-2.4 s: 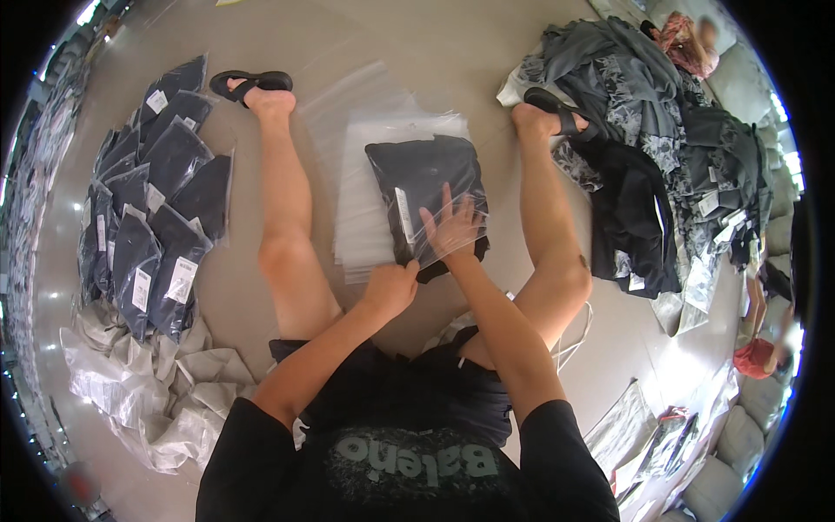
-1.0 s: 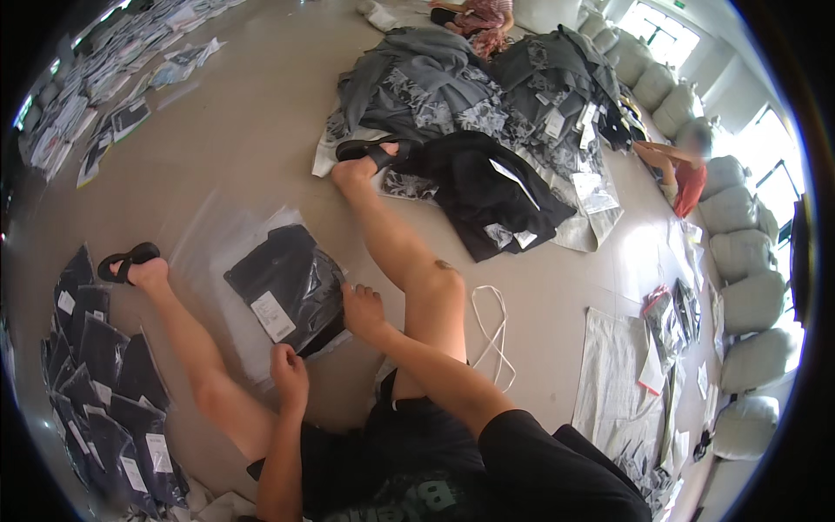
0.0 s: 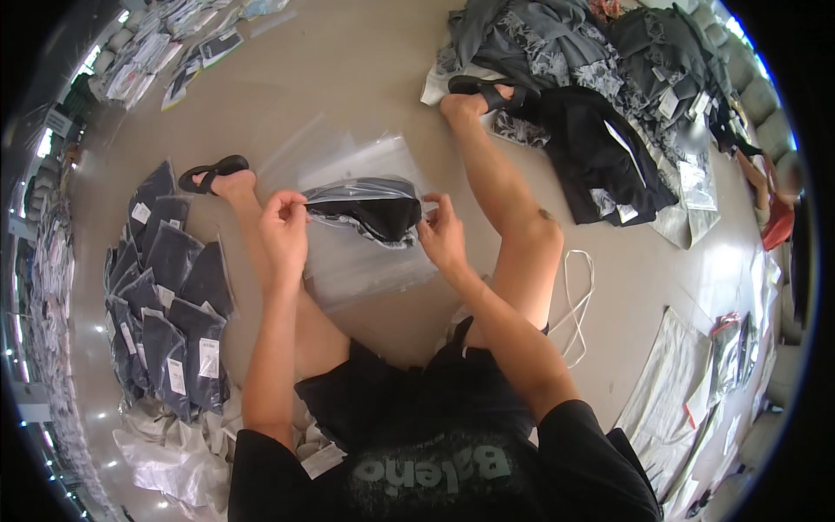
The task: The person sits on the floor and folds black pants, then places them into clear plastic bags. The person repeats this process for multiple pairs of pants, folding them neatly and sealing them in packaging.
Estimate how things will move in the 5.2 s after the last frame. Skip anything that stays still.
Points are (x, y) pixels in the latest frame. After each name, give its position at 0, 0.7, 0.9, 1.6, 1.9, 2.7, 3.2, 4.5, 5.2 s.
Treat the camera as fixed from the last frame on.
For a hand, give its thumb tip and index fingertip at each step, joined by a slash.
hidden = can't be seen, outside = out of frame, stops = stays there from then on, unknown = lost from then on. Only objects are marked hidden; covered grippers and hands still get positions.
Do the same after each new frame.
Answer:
black pants with patterned cuffs: (365, 211) (349, 207) (352, 203) (328, 196) (299, 199) (351, 191) (348, 196) (184, 262) (176, 347)
clear plastic bag: (364, 211) (345, 206) (346, 202) (327, 203) (307, 192) (350, 182) (345, 202) (186, 262) (176, 347)
black pants with patterned cuffs: (600, 150) (600, 150) (600, 150) (600, 150) (600, 150) (600, 150) (600, 150) (600, 150) (603, 121)
left hand: (298, 201)/(301, 199) (290, 194)/(291, 193) (281, 197)/(283, 195) (242, 202)/(241, 191) (358, 206)/(357, 186) (309, 178)/(304, 174) (298, 256)/(293, 252) (150, 300)/(155, 290) (207, 332)/(205, 326)
right hand: (421, 219)/(427, 200) (400, 212)/(395, 190) (414, 199)/(407, 190) (404, 193)/(401, 187) (385, 196)/(382, 189) (388, 156)/(388, 156) (431, 196)/(426, 192) (509, 160)/(506, 153) (641, 65)/(641, 70)

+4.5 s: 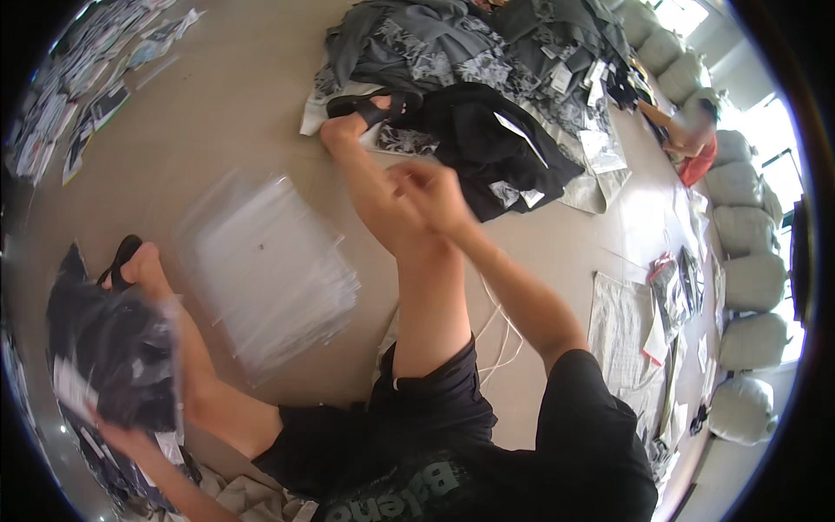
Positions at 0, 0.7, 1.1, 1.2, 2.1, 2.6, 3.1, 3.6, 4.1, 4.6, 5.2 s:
black pants with patterned cuffs: (115, 352) (136, 441) (125, 457) stops
clear plastic bag: (117, 352) (136, 441) (125, 457) stops
black pants with patterned cuffs: (493, 144) (496, 115) outside outside (234, 361) (228, 356) (231, 357) (238, 353) (238, 352) (238, 357) (208, 344)
left hand: (97, 403)/(99, 389) (157, 419)/(155, 414) (173, 201)/(139, 181) (187, 118)/(115, 89) (193, 409)/(181, 407) (250, 403)/(239, 401) (168, 468)/(168, 465) (238, 327)/(231, 323) (208, 331)/(212, 342) (207, 344)/(208, 352) (183, 371)/(193, 377)
right hand: (399, 182)/(395, 175) (533, 49)/(533, 54) outside unknown

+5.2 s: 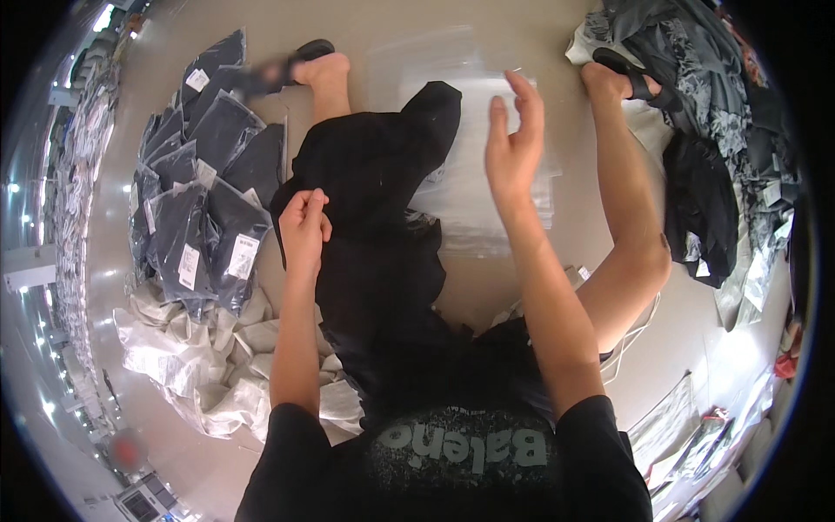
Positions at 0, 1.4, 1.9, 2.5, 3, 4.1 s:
black pants with patterned cuffs: (365, 183) (352, 192) (303, 76) (345, 64) (357, 146) (464, 22)
left hand: (321, 195)/(328, 206) (288, 235)/(275, 235) (122, 38)/(97, 31) (152, 80)/(186, 23) (260, 179)/(254, 168) outside/(217, 1)
right hand: (491, 108)/(505, 83) (517, 79)/(504, 88) (518, 107)/(514, 100) (454, 155)/(489, 104) (436, 103)/(433, 82) unknown

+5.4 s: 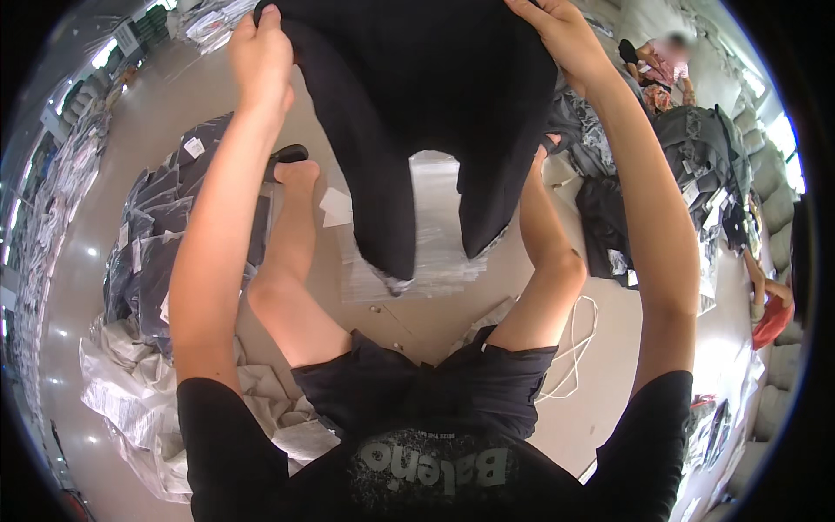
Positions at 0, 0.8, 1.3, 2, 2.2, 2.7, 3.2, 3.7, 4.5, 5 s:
black pants with patterned cuffs: (420, 98) (427, 141) (420, 200) (429, 215) (434, 214) (431, 220) (430, 205) (435, 209) (430, 263) (439, 262)
left hand: (268, 10)/(270, 5) (418, 27)/outside (408, 89)/(360, 75) (416, 270)/(412, 268) (425, 270)/(412, 263) (431, 285)/(419, 270) (438, 234)/(439, 215) (454, 233)/(457, 222) (396, 255)/(400, 243) (401, 264)/(382, 262)
right hand: outside/(492, 11) (617, 4)/outside (453, 196)/(431, 204) (462, 235)/(478, 221) (440, 250)/(448, 237) (482, 225)/(481, 226) (462, 236)/(456, 231) (438, 144)/(453, 143) (486, 259)/(478, 253) (472, 231)/(480, 215)

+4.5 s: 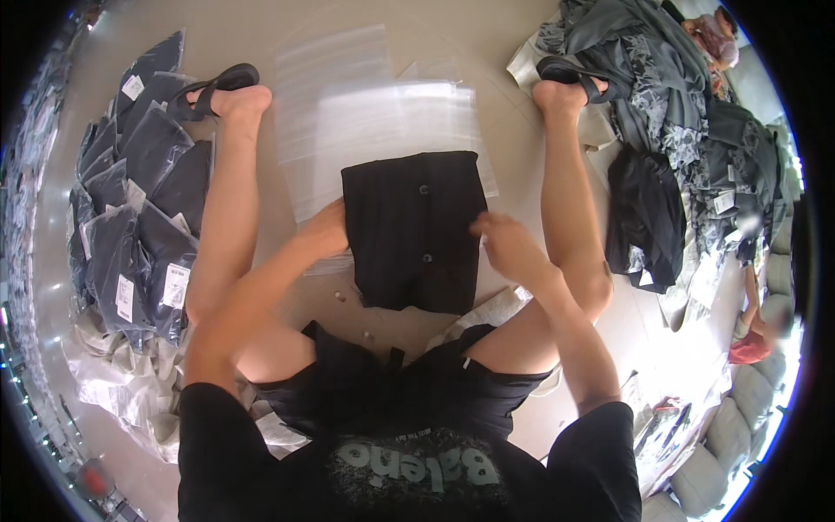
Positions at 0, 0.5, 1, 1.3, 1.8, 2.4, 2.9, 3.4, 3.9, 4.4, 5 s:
black pants with patterned cuffs: (414, 232) (425, 231) (425, 216) (418, 209) (419, 202) (426, 226) (425, 230) (426, 230) (420, 229) (446, 225) (417, 257)
left hand: (369, 217)/(375, 199) (376, 228)/(352, 221) (389, 240)/(388, 239) (369, 222)/(366, 228) (408, 252)/(402, 241) (348, 242)/(355, 243) (373, 233)/(359, 231) (390, 235)/(380, 226) (404, 246)/(383, 223) (427, 249)/(416, 243) (357, 145)/(362, 140)
right hand: (487, 240)/(478, 229) (474, 192)/(487, 172) (389, 290)/(409, 221) (442, 254)/(439, 215) (441, 248)/(441, 215) (384, 261)/(380, 227) (467, 202)/(496, 182) (450, 216)/(469, 199) (428, 224)/(451, 203) (438, 223)/(455, 206) (434, 259)/(409, 217)

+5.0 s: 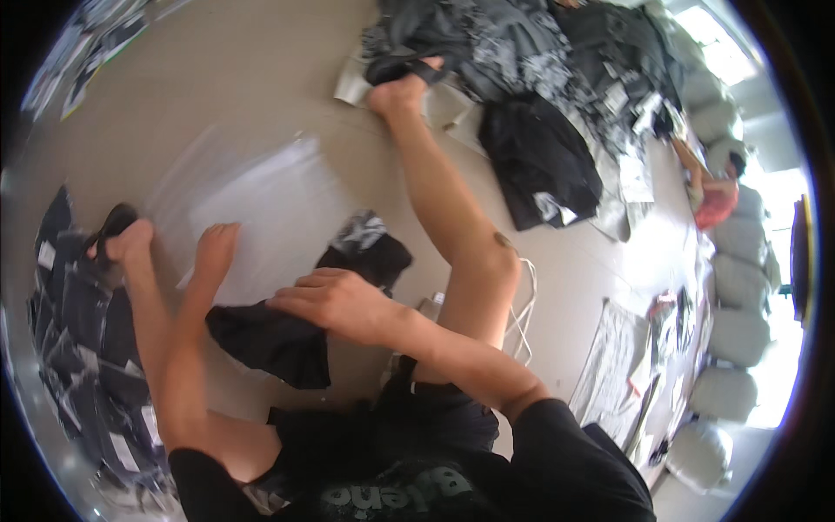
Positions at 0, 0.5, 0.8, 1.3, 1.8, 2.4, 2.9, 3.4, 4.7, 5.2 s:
black pants with patterned cuffs: (303, 326) (297, 361) (307, 365) (308, 375) (308, 383) (310, 363) (333, 383) (319, 378) (291, 392) (296, 335)
clear plastic bag: (267, 222) (283, 243) (286, 244) (288, 249) (288, 248) (284, 248) (308, 255) (308, 255) (280, 260) (273, 238)
left hand: (234, 238)/(236, 231) (265, 331)/(264, 325) (267, 339)/(264, 336) (278, 344)/(280, 342) (267, 354)/(268, 347) (205, 343)/(209, 333) (495, 265)/(496, 251) (346, 162)/(340, 176) (255, 331)/(258, 336) (225, 320)/(227, 304)
right hand: (323, 319)/(278, 296) (321, 349)/(296, 338) (337, 352)/(316, 344) (329, 356)/(311, 349) (334, 363)/(314, 358) (335, 346)/(315, 338) (315, 349)/(313, 342) (328, 358)/(319, 351) (319, 386)/(290, 364) (313, 342)/(308, 315)

